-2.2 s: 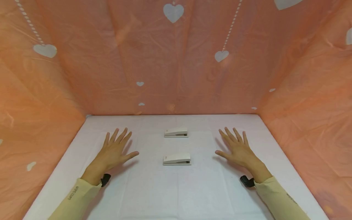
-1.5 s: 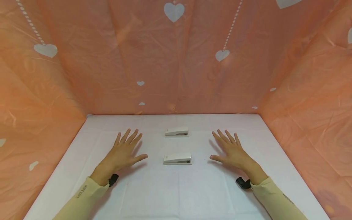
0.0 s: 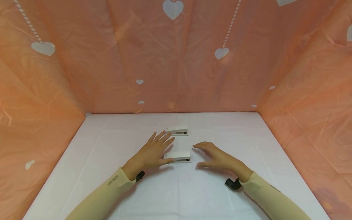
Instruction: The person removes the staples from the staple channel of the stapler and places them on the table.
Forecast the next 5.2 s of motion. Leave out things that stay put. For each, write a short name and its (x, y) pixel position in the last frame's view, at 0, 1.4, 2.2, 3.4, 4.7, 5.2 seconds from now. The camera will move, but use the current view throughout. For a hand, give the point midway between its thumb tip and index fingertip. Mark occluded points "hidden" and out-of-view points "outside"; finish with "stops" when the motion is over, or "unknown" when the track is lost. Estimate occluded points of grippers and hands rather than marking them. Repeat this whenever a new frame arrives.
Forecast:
left hand: (172, 149) (185, 157) (185, 157) (180, 150) (168, 146) (161, 148)

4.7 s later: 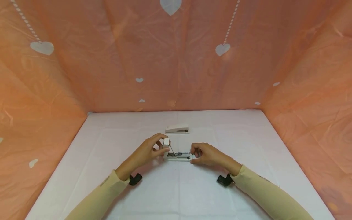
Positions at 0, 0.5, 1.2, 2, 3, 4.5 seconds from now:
left hand: (168, 145) (160, 147) (148, 151) (150, 153) (174, 156) (178, 157)

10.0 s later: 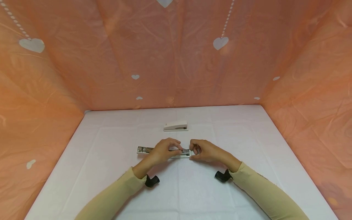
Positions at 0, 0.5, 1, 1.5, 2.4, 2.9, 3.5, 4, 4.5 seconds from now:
silver strip of staples: (185, 150) (185, 150) (185, 149) (182, 149) (178, 160) (177, 165) (175, 168) stops
left hand: (180, 152) (181, 150) (182, 150) (178, 150) (174, 160) (173, 166) (170, 168) (167, 170) (167, 169)

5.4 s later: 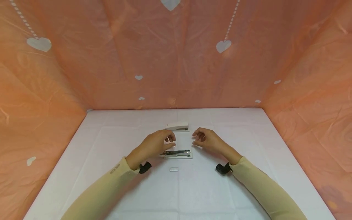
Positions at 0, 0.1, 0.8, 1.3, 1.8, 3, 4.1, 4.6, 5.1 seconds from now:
left hand: (172, 145) (173, 140) (181, 125) (184, 125) (185, 125) (183, 122) (175, 117) (169, 116) (162, 117)
right hand: (191, 141) (191, 138) (188, 130) stops

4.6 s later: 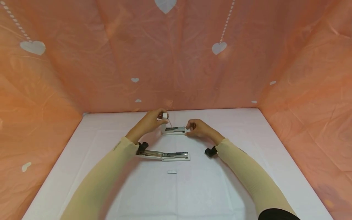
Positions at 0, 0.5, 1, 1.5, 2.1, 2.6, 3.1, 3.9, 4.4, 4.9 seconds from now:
left hand: (166, 118) (159, 119) (150, 121) (145, 127) (155, 124) (167, 124) (173, 127) (175, 130) stops

